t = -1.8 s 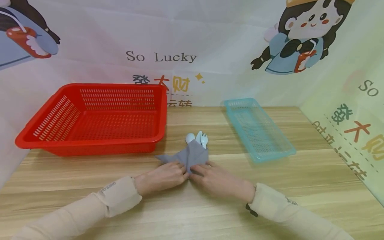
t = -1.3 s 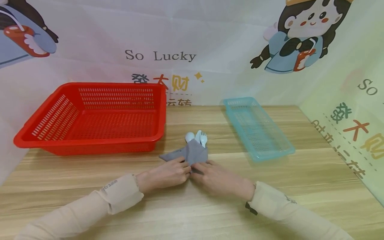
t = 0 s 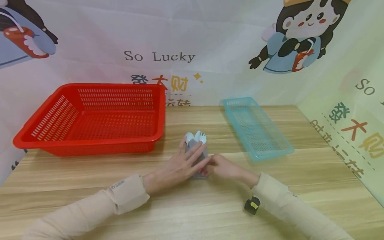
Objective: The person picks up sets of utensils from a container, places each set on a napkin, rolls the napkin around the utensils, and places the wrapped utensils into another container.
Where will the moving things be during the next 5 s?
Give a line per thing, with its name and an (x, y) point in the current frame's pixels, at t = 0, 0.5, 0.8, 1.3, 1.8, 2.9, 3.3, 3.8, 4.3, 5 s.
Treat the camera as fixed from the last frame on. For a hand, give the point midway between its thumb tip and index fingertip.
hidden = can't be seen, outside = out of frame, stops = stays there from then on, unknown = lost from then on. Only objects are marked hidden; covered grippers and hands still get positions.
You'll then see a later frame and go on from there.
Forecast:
gray napkin bundle with white plastic cutlery: (197, 152) (198, 156) (197, 156) (198, 156) (198, 156) (197, 156) (197, 156) (197, 153) (199, 137) (201, 121)
left hand: (195, 157) (189, 164) (190, 167) (187, 171) (192, 171) (188, 161) (187, 164) (188, 161) (188, 147) (193, 136)
right hand: (196, 165) (195, 165) (195, 163) (200, 170) (202, 170) (197, 159) (197, 162) (195, 158) (195, 147) (196, 135)

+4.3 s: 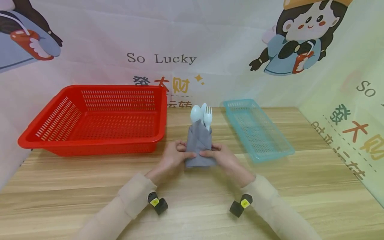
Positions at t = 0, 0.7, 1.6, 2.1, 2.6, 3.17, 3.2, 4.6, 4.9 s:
gray napkin bundle with white plastic cutlery: (200, 138) (202, 122) (191, 119) (189, 115) (186, 115) (186, 117) (186, 117) (191, 125) (195, 123)
left hand: (189, 148) (194, 137) (193, 134) (191, 129) (190, 124) (188, 114) (187, 114) (193, 129) (193, 137)
right hand: (196, 148) (197, 135) (201, 134) (196, 139) (194, 138) (195, 140) (195, 140) (190, 142) (192, 142)

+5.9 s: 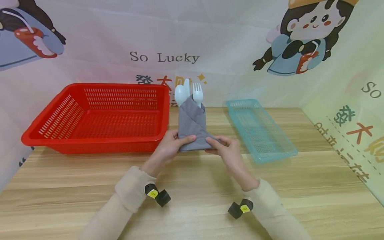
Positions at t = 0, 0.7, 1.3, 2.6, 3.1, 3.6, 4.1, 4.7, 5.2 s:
gray napkin bundle with white plastic cutlery: (193, 118) (194, 116) (193, 115) (194, 117) (195, 119) (195, 118) (196, 120) (194, 123) (194, 128)

